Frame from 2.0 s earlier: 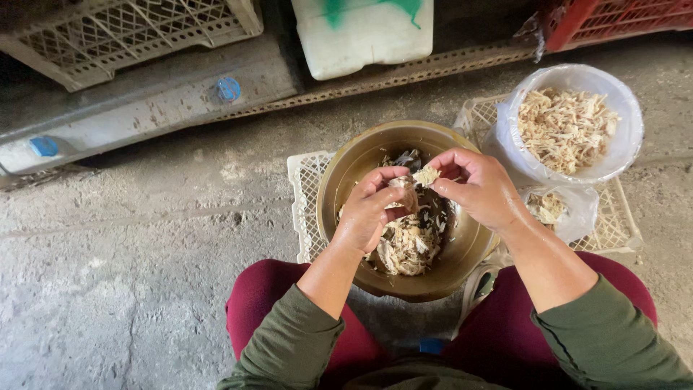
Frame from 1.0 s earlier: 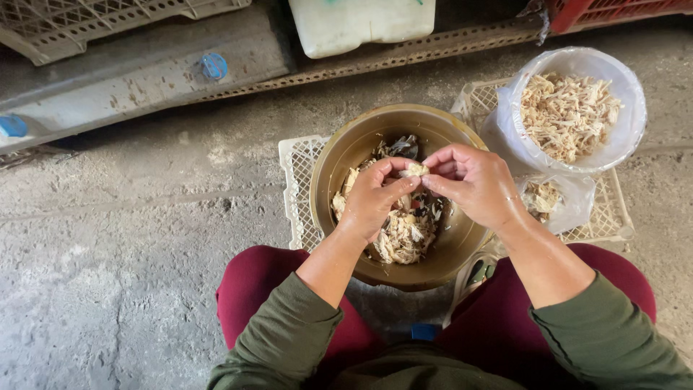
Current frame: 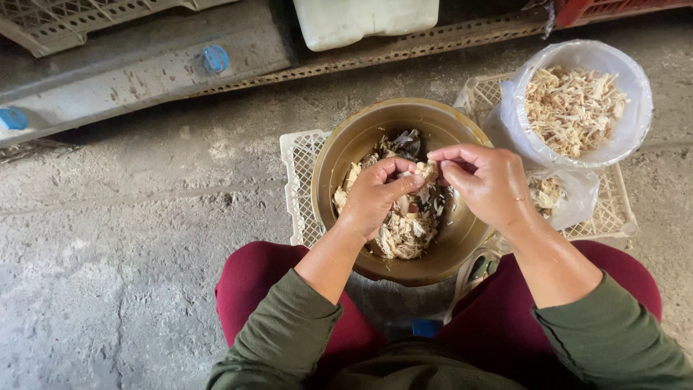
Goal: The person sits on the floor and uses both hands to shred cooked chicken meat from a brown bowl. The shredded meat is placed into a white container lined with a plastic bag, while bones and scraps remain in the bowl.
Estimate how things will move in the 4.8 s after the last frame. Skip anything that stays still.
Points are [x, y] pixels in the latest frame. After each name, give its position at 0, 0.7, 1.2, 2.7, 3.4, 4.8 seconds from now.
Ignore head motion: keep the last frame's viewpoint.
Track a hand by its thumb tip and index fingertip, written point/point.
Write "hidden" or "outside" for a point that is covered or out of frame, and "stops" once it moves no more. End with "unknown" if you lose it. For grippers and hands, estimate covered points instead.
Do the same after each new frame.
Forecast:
left hand: [420, 177]/[420, 169] [419, 184]/[412, 162] [415, 183]/[415, 175] [413, 183]/[416, 167] [413, 187]/[412, 173] [404, 182]/[406, 174]
right hand: [448, 170]/[439, 158] [426, 175]/[426, 160] [434, 173]/[428, 167] [423, 169]/[426, 163] [433, 163]/[426, 160] [427, 177]/[418, 157]

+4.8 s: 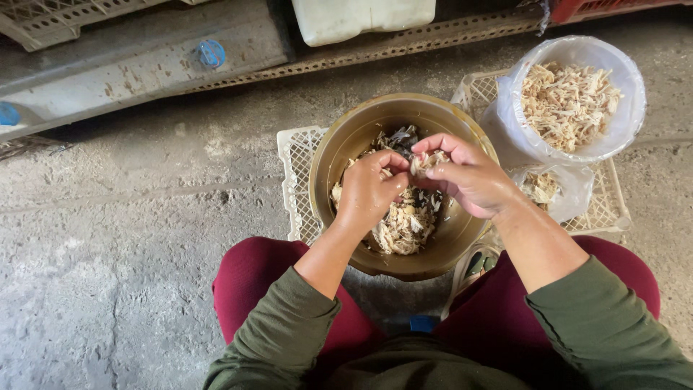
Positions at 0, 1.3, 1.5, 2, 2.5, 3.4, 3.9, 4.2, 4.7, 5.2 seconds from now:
small piece of cooked chicken: [427, 164] [425, 161] [425, 164] [424, 172] [421, 180] [456, 163] [594, 97] hidden hidden hidden
pale chunk of chicken meat: hidden hidden hidden hidden hidden hidden [391, 155] [410, 162] stops
left hand: [404, 178]/[407, 169] [431, 188]/[424, 174] [424, 180]/[417, 163] [412, 160]/[409, 158] [410, 167]/[412, 151] [398, 151]/[392, 152] [385, 157]/[388, 130] [411, 168]/[411, 148] [404, 172]/[404, 155] [411, 177]/[407, 159]
right hand: [428, 172]/[418, 153] [435, 160]/[415, 152] [429, 163]/[411, 158] [430, 159]/[411, 152] [435, 170]/[414, 162] [474, 157]/[461, 165] [582, 93]/[596, 66] [420, 182]/[415, 148] [413, 177]/[413, 151] [424, 174]/[414, 156]

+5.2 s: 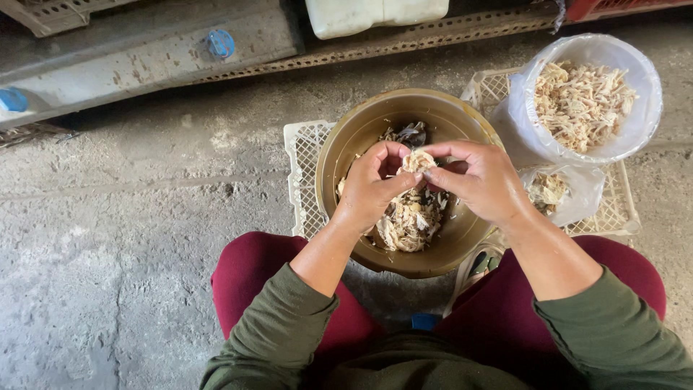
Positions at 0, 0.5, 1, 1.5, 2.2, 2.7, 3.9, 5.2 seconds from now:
left hand: [417, 176]/[413, 157] [415, 175]/[415, 160] [418, 185]/[422, 169] [414, 168]/[416, 160] [420, 181]/[421, 165] [415, 178]/[414, 159] [422, 174]/[420, 163] [423, 173]/[419, 148]
right hand: [430, 173]/[420, 154] [444, 159]/[440, 149] [439, 179]/[435, 171] [442, 176]/[437, 167] [440, 176]/[435, 170] [430, 177]/[429, 160] [452, 157]/[445, 151] [438, 175]/[433, 165]

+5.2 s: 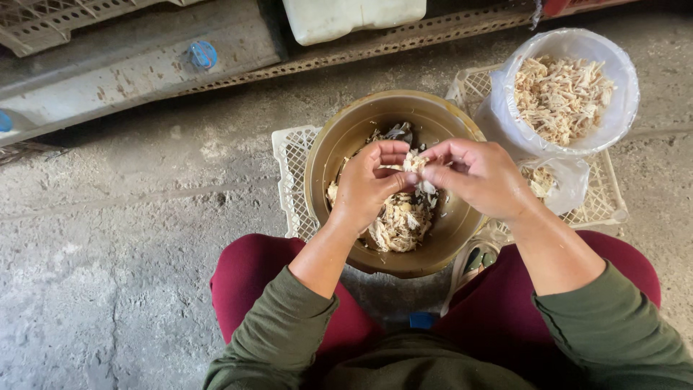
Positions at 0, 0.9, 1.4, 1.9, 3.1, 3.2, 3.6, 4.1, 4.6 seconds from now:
pale chunk of chicken meat: [415, 165] [423, 176] [424, 167] [425, 166] [425, 169] [425, 168] [424, 166] [421, 167] [419, 172]
left hand: [413, 174]/[407, 150] [414, 176]/[413, 165] [416, 179]/[417, 162] [419, 179]/[414, 160] [417, 176]/[418, 166] [415, 173]/[416, 165] [419, 175]/[415, 165] [415, 176]/[415, 164] [412, 171]/[410, 162]
right hand: [427, 174]/[422, 165] [442, 147]/[448, 135] [432, 170]/[432, 166] [443, 158]/[440, 158] [435, 182]/[424, 170] [437, 177]/[430, 166] [434, 172]/[431, 166] [426, 185]/[431, 168] [461, 150]/[457, 144]

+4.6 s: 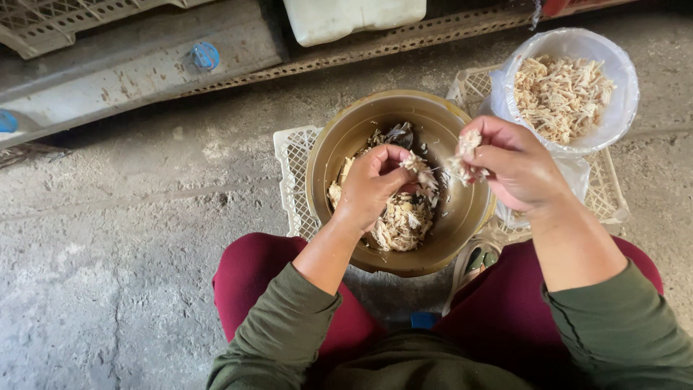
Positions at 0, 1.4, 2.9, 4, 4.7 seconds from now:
pale chunk of chicken meat: [420, 171] [436, 161] hidden hidden hidden
large bony chicken piece: hidden hidden [379, 218] [412, 196] [414, 186]
left hand: [413, 169]/[411, 161] [413, 174]/[416, 155] [355, 172]/[363, 169] [400, 176]/[407, 182] [412, 192]/[415, 177]
right hand: [461, 148]/[457, 142] [429, 170]/[429, 159] [382, 240]/[372, 207] [428, 203]/[405, 175] [434, 192]/[429, 160]

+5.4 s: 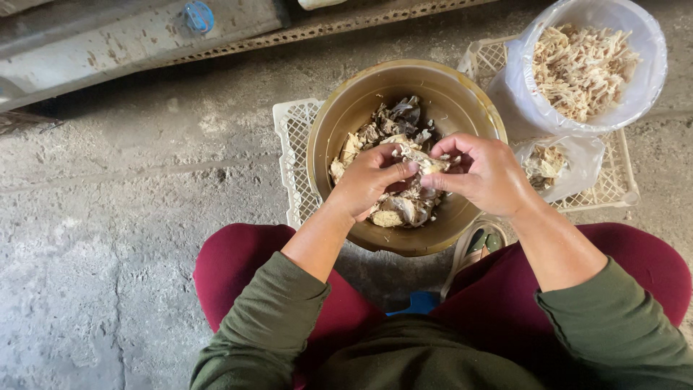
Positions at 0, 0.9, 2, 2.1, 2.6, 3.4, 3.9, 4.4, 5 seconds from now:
large bony chicken piece: [409, 166] [400, 156] [399, 165] [399, 164] [396, 165] [390, 162] [393, 164] [403, 166] [410, 173]
handful of chicken shreds: [446, 161] [439, 162] [438, 150] [438, 151] [427, 146] [421, 150] [610, 47] [656, 44] hidden
left hand: [414, 164]/[417, 155] [405, 159]/[414, 141] [411, 160]/[410, 147] [409, 162]/[408, 152] [410, 164]/[407, 156] [400, 167]/[399, 153] [382, 150]/[377, 150] [384, 161]/[406, 133] [408, 181]/[418, 172]
right hand: [425, 184]/[432, 161] [416, 178]/[422, 169] [426, 153]/[418, 144] [425, 157]/[420, 150] [436, 145]/[430, 144] [410, 155]/[403, 142] [617, 51]/[614, 29] [633, 44]/[658, 33] [436, 152]/[419, 135]

